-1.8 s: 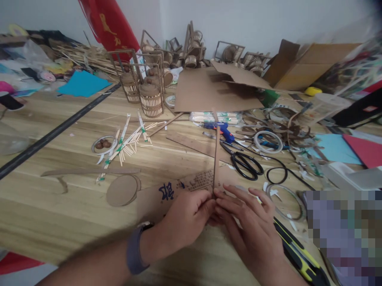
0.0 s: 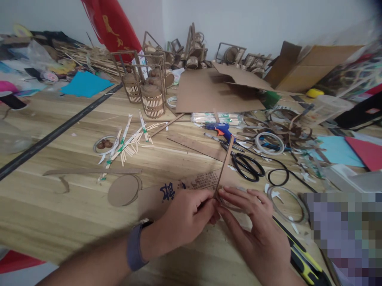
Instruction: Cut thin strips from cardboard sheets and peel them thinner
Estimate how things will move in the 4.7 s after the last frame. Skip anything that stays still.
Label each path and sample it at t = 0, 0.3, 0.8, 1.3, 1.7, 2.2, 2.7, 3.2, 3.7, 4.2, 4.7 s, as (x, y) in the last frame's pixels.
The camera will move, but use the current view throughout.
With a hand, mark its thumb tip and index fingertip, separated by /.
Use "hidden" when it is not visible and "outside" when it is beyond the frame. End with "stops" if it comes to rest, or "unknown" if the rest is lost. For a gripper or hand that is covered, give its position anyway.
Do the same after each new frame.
thin cardboard strip: (221, 175) (215, 180) (221, 180) (230, 183) (231, 179) (216, 183) (215, 176) (210, 169) (205, 169) (204, 170) (205, 166)
black and yellow utility knife: (302, 257) (302, 257) (302, 257) (302, 257) (302, 257) (302, 257) (302, 257) (302, 257) (302, 257) (276, 234) (250, 228)
left hand: (215, 201)/(213, 218) (218, 204)/(211, 221) (222, 209)/(219, 222) (227, 217)/(222, 230) (222, 205)/(218, 223) (217, 205)/(214, 222) (214, 197)/(211, 211) (208, 189)/(207, 202) (206, 184)/(206, 200) (205, 182)/(205, 199) (204, 183)/(204, 197)
right hand: (223, 205)/(221, 198) (223, 207)/(224, 200) (230, 207)/(229, 210) (236, 209)/(237, 218) (228, 206)/(225, 206) (225, 210)/(224, 202) (226, 202)/(224, 190) (251, 170)/(249, 168) (250, 167)/(246, 158) (257, 214)/(252, 207) (228, 205)/(216, 183)

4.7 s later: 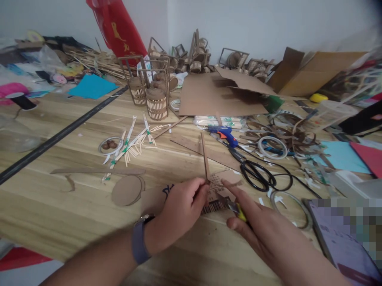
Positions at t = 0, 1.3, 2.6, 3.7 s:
thin cardboard strip: (207, 168) (218, 182) (218, 180) (220, 175)
black and yellow utility knife: (254, 226) (241, 215) (242, 216) (248, 219)
left hand: (206, 186)/(206, 199) (213, 198)/(211, 213) (217, 200)/(214, 215) (217, 197)/(213, 212)

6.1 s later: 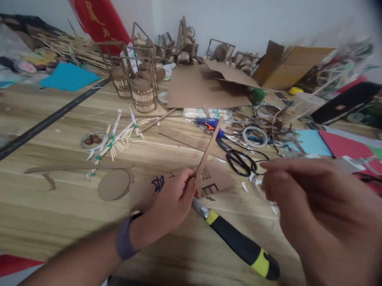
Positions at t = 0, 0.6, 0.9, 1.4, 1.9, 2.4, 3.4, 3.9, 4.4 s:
thin cardboard strip: (202, 163) (201, 171) (202, 173) (207, 174) (209, 174) (204, 175) (207, 179) stops
left hand: (195, 179)/(197, 190) (200, 183)/(198, 196) (204, 185)/(204, 198) (207, 195)/(209, 206) (210, 197)/(211, 206) (204, 188)/(204, 199) (210, 193)/(207, 202) (209, 190)/(204, 201) (206, 193)/(202, 207)

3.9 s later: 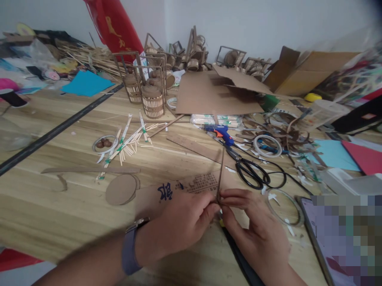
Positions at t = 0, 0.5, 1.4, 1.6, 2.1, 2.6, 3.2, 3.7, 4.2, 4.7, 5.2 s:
thin cardboard strip: (218, 191) (218, 193) (215, 190) (215, 191) (218, 195) (214, 193) (215, 193) (218, 196) (214, 195) (214, 198) (216, 199)
left hand: (218, 204)/(212, 215) (215, 207)/(211, 222) (210, 200)/(208, 213) (210, 202)/(207, 215) (218, 208)/(210, 220) (213, 203)/(211, 217) (216, 201)/(212, 214) (218, 207)/(215, 216) (214, 202)/(210, 216) (219, 204)/(211, 217) (217, 205)/(215, 211)

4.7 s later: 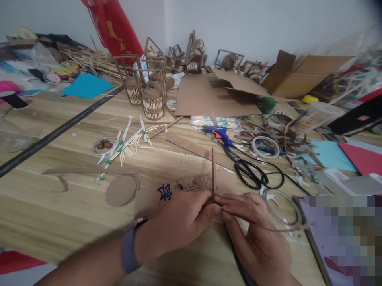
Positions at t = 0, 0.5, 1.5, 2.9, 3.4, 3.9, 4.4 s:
right hand: (226, 208)/(221, 208) (227, 204)/(222, 204) (230, 208)/(226, 209) (227, 207)/(221, 210) (227, 211)/(224, 213) (231, 209)/(226, 210) (227, 213)/(223, 218)

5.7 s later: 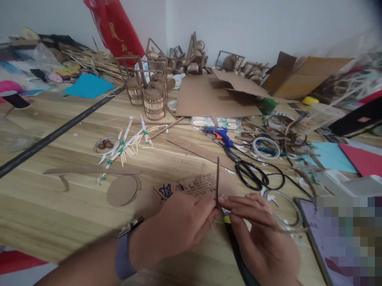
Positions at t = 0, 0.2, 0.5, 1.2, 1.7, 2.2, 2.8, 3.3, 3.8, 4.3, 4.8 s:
thin cardboard strip: (217, 203) (218, 204) (215, 201) (215, 203) (219, 203) (217, 205) (219, 207) stops
left hand: (215, 209)/(212, 214) (219, 213)/(213, 218) (216, 206)/(211, 210) (222, 209)/(211, 213) (218, 210)/(214, 213) (217, 211)/(214, 213) (209, 213)/(211, 220) (222, 215)/(214, 224) (219, 219)/(215, 227) (224, 215)/(213, 222) (222, 217)/(214, 221)
right hand: (231, 209)/(225, 210) (234, 212)/(231, 215) (229, 212)/(222, 219) (231, 214)/(227, 222) (236, 213)/(232, 217) (229, 212)/(228, 214) (225, 210)/(224, 202) (229, 210)/(223, 217) (231, 216)/(238, 230) (231, 211)/(243, 220) (228, 214)/(233, 209)

